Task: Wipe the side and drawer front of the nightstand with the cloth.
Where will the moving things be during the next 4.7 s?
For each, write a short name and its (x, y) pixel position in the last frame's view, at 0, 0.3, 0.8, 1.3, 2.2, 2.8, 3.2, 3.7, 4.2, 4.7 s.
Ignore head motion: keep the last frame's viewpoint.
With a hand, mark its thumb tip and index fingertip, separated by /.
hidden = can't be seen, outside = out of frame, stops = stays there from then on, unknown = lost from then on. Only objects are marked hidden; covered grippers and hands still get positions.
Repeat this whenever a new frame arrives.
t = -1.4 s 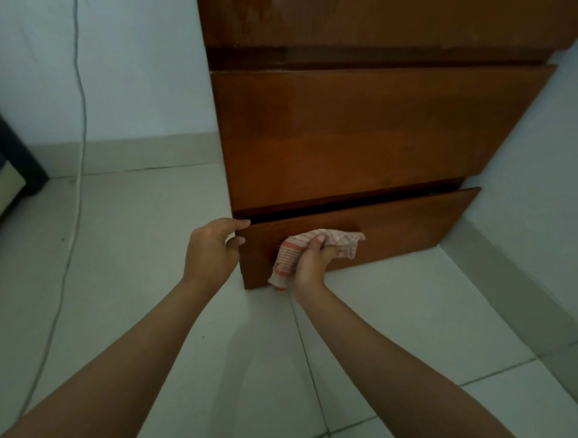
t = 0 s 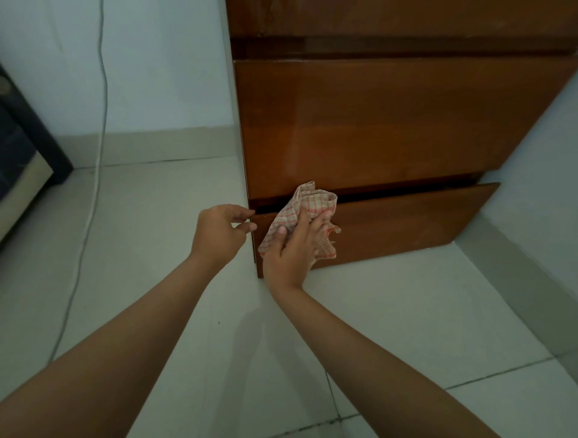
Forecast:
red and white checked cloth: (303, 219) (288, 220) (282, 230) (287, 254) (274, 252) (269, 266) (292, 260) (336, 255) (343, 231) (344, 224)
brown wooden drawer: (377, 228) (376, 228) (376, 227) (374, 227) (374, 228) (373, 228) (371, 227) (373, 227) (369, 226) (365, 219)
left hand: (254, 222)/(251, 209) (250, 222)/(248, 210) (251, 222)/(247, 212) (254, 219)/(250, 210) (254, 218)/(254, 210) (251, 218)/(250, 209) (252, 217)/(250, 209) (250, 216)/(248, 208) (249, 214)/(245, 216) (246, 204)/(247, 201)
right hand: (283, 225)/(303, 204) (267, 229)/(281, 206) (265, 242)/(282, 217) (278, 249)/(310, 249) (261, 246)/(300, 252) (261, 262)/(295, 263) (295, 257)/(316, 263) (334, 253)/(360, 257) (347, 233)/(362, 226) (347, 219)/(356, 220)

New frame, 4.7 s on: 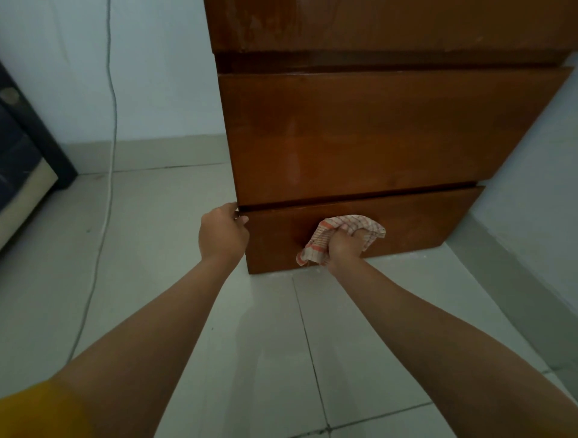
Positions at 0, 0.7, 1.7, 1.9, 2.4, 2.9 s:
red and white checked cloth: (339, 231) (307, 229) outside hidden hidden outside
brown wooden drawer: (361, 227) (376, 232) stops
left hand: (240, 212)/(241, 209) (296, 232)/(293, 238) outside unknown
right hand: (342, 226)/(351, 228) (316, 217)/(324, 209) outside unknown

